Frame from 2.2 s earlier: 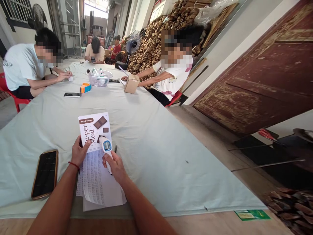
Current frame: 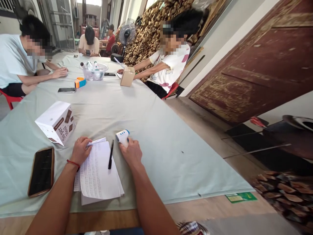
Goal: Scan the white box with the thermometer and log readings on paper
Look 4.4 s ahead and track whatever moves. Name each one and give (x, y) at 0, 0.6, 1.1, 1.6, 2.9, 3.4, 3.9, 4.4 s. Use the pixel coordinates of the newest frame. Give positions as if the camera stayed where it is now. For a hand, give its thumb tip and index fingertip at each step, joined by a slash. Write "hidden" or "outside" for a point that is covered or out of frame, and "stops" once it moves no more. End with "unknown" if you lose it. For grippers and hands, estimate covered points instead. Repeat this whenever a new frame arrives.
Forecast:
white and blue infrared thermometer: (124, 138) (129, 146) stops
black pen: (111, 155) (116, 151) (120, 153) (117, 150) stops
left hand: (90, 147)/(92, 144) (95, 148)/(96, 148) (98, 155)/(98, 149) (100, 157)/(99, 150) stops
right hand: (121, 144)/(125, 139) (115, 148)/(111, 143) (112, 145)/(109, 144) (106, 152)/(107, 152) stops

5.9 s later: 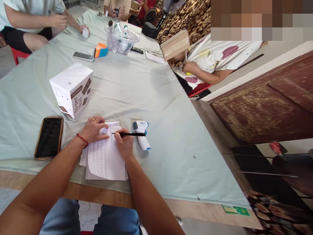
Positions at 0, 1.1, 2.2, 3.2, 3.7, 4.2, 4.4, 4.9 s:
white Super Meal box: (72, 90) (72, 90) hidden (103, 102) (103, 103) (103, 103) (102, 104) (103, 101)
white and blue infrared thermometer: (141, 133) (141, 133) (144, 123) (122, 128) (123, 128) (124, 128) (125, 127) (131, 124)
right hand: (117, 133)/(117, 134) (121, 132)/(120, 133) (132, 128)/(139, 122) (110, 132)/(108, 136) stops

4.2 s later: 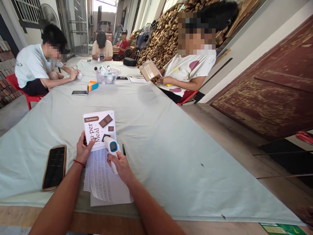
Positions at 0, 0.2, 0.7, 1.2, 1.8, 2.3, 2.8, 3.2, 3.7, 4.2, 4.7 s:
white Super Meal box: (100, 129) (99, 130) (100, 128) (67, 122) (67, 125) stops
white and blue infrared thermometer: (112, 150) (113, 149) (117, 146) (128, 147) (132, 144) (139, 143) (135, 147) stops
black pen: (124, 151) (124, 151) (124, 151) (124, 151) (124, 151) (124, 151) (126, 157) (125, 155) (136, 148) (136, 154) (129, 158)
left hand: (96, 138)/(90, 131) (96, 138)/(90, 131) (97, 138)/(90, 130) (79, 134)/(56, 131) (101, 146)/(104, 143) (102, 150)/(104, 148) (102, 151)/(104, 149) stops
right hand: (109, 155)/(109, 158) (108, 154)/(109, 158) (109, 154)/(109, 157) (119, 148)/(120, 152) (121, 147)/(121, 147) (134, 147)/(140, 143) (125, 153)/(124, 149) (129, 148)/(123, 143) (140, 146)/(141, 139) (132, 146)/(132, 143) (125, 148)/(120, 144)

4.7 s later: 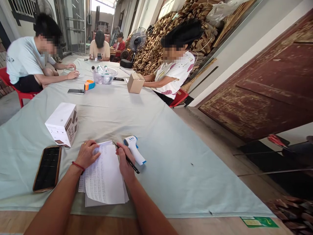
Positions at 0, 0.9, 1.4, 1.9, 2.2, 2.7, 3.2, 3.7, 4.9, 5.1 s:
black pen: (126, 157) (130, 160) (129, 161) (123, 160) (118, 157) (119, 156) (120, 157) (125, 157) stops
right hand: (121, 148)/(115, 144) (118, 150)/(116, 149) (117, 150)/(116, 149) (111, 153)/(109, 152) (107, 152)/(106, 153) (107, 151)/(106, 152) (107, 151)/(106, 152) (111, 150)/(108, 150) (113, 153)/(112, 153) (112, 155)/(112, 154)

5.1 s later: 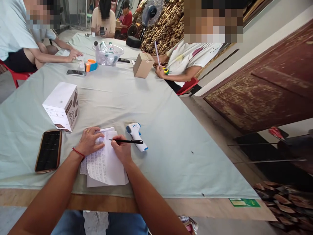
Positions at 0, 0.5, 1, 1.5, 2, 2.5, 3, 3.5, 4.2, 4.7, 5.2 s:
left hand: (103, 144)/(103, 138) (104, 144)/(104, 142) (104, 144)/(105, 142) (104, 145)/(105, 142) (104, 144)/(105, 142) (104, 145)/(105, 142) (105, 145)/(105, 142) (104, 145)/(105, 142) (105, 145)/(105, 142) (102, 145)/(103, 141) (89, 129)/(87, 125)
right hand: (113, 140)/(113, 140) (111, 141)/(111, 142) (111, 141)/(110, 142) (112, 141)/(111, 142) (112, 141)/(111, 142) (112, 142)/(111, 143) (112, 141)/(112, 142) (112, 141)/(112, 143) (113, 141)/(113, 143) (113, 139)/(113, 141) (122, 137)/(116, 130)

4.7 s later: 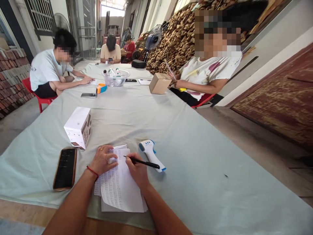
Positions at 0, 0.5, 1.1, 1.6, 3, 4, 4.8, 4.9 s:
white Super Meal box: (78, 127) (78, 127) (80, 125) (97, 126) (118, 138) (117, 137) hidden hidden
white and blue infrared thermometer: (151, 153) (151, 153) (149, 149) (152, 143) (142, 149) (141, 149) (152, 143) (151, 143)
left hand: (117, 163)/(117, 159) (104, 146)/(101, 143) (89, 140)/(69, 135) (96, 140)/(91, 134) (109, 150)/(102, 135) (110, 148)/(102, 134) unknown
right hand: (128, 157)/(127, 159) (137, 156)/(130, 147) (148, 156)/(151, 147) (143, 149)/(143, 147) (136, 156)/(130, 157) (134, 155)/(130, 158) (141, 148)/(143, 144) (142, 147)/(143, 143)

